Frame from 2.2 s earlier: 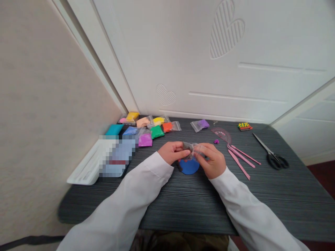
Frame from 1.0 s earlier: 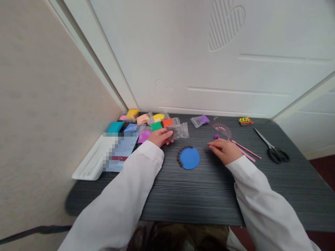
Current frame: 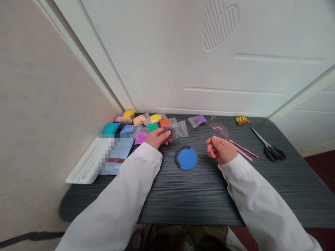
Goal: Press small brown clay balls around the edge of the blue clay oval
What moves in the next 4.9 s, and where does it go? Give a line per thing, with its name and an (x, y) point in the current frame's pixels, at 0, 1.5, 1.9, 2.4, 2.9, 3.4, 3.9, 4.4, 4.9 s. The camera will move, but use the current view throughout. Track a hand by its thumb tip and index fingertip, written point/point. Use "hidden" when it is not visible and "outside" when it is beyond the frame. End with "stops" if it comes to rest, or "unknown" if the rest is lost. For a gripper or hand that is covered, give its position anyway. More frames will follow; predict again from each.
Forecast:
clear zip bag of brown clay: (177, 130) (194, 145) (193, 144) (194, 143) (192, 141) (177, 128) (174, 130) (178, 131) (189, 139)
left hand: (172, 133)/(172, 132) (187, 147)/(183, 149) (186, 147)/(183, 148) (186, 145)/(185, 145) (184, 143)/(181, 146) (172, 131)/(168, 131) (170, 131)/(165, 128) (172, 132)/(169, 132) (180, 139)/(180, 135)
right hand: (213, 137)/(208, 143) (203, 145)/(202, 147) (202, 147)/(200, 148) (200, 147)/(201, 151) (201, 146)/(200, 152) (206, 142)/(203, 139) (211, 138)/(206, 140) (202, 150)/(201, 149) (204, 144)/(199, 141)

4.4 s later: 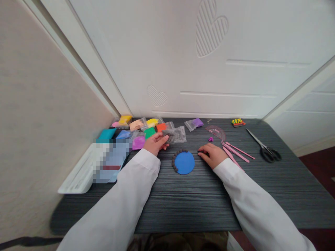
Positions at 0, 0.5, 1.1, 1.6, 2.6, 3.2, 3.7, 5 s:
clear zip bag of brown clay: (175, 135) (186, 143) (190, 110) (185, 111) (190, 115) (193, 123) stops
left hand: (169, 137)/(166, 136) (177, 144)/(177, 139) (183, 119)/(181, 116) (187, 116)/(187, 119) (194, 127)/(189, 105) (196, 132)/(197, 115) (186, 130)/(188, 112) (184, 127)/(189, 112)
right hand: (199, 154)/(199, 152) (201, 148)/(196, 145) (197, 122)/(197, 125) (191, 121)/(190, 123) (200, 115)/(204, 114) (199, 124)/(189, 128) (203, 120)/(191, 115) (201, 125)/(187, 117)

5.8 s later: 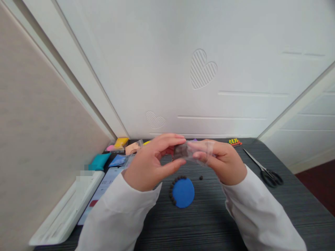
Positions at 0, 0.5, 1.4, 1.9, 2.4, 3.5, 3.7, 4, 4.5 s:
clear zip bag of brown clay: (193, 150) (196, 152) (196, 155) (193, 153) (191, 155) (192, 157) (190, 157) (172, 145) (177, 150)
lump of brown clay: hidden hidden hidden hidden hidden hidden hidden (225, 140) (204, 157)
left hand: (183, 162)/(188, 142) (183, 155)/(187, 147) (188, 162)/(186, 155) (186, 159)/(185, 153) (178, 153)/(179, 148) (187, 149)/(189, 146) (184, 148)/(186, 144) (161, 140)/(163, 133) (167, 142)/(168, 134)
right hand: (197, 157)/(188, 147) (197, 162)/(191, 147) (195, 166)/(189, 151) (193, 164)/(185, 154) (197, 166)/(188, 151) (198, 161)/(186, 154) (195, 165)/(188, 162) (227, 146)/(222, 142) (206, 153)/(202, 148)

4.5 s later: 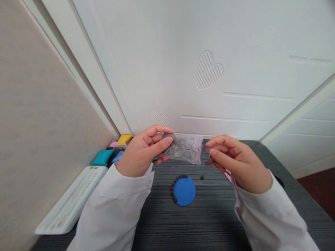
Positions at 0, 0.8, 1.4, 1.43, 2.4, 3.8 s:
clear zip bag of brown clay: (182, 148) (192, 151) (179, 144) (174, 141) (166, 136) (170, 140)
lump of brown clay: (208, 156) (208, 162) (222, 153) (220, 153) (217, 149) hidden
left hand: (173, 139)/(174, 133) (187, 148)/(187, 139) (173, 140)/(171, 133) (169, 137)/(167, 131) (161, 134)/(159, 127) (164, 137)/(164, 127)
right hand: (210, 152)/(206, 147) (194, 159)/(188, 148) (212, 151)/(208, 151) (215, 149)/(213, 148) (221, 146)/(213, 148) (202, 177)/(207, 178)

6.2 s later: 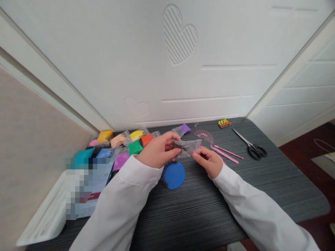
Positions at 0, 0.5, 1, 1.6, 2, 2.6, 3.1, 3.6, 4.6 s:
clear zip bag of brown clay: (187, 148) (187, 147) (188, 150) (187, 153) (186, 156) (170, 143) (170, 147) stops
left hand: (182, 151)/(181, 144) (182, 151)/(180, 143) (181, 153)/(181, 145) (182, 156)/(181, 148) (181, 157)/(182, 151) (167, 145)/(165, 139) (167, 147)/(165, 143) (167, 146)/(164, 143) (160, 169)/(160, 166)
right hand: (193, 155)/(193, 158) (193, 156)/(195, 160) (195, 155)/(197, 157) (197, 154)/(198, 156) (198, 152)/(197, 152) (200, 148)/(195, 146) (199, 150)/(195, 146) (203, 147)/(202, 145) (191, 161)/(190, 155)

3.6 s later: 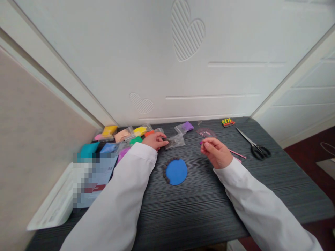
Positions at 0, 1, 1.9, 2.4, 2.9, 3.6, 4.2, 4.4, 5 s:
lump of brown clay: hidden (195, 155) (193, 156) (193, 155) (193, 156) (193, 155) (187, 164) (186, 166) (180, 176)
left hand: (170, 143)/(167, 140) (163, 165)/(163, 162) (169, 167)/(165, 164) (168, 167)/(165, 165) (170, 165)/(168, 160) (171, 165)/(169, 160) (172, 162)/(171, 160) (172, 162)/(171, 157) (172, 162)/(173, 156)
right hand: (207, 144)/(206, 143) (194, 158)/(193, 153) (193, 160)/(191, 154) (193, 160)/(191, 154) (193, 160)/(191, 154) (193, 160)/(191, 154) (193, 160)/(188, 159) (190, 159)/(186, 160) (183, 180)/(181, 170)

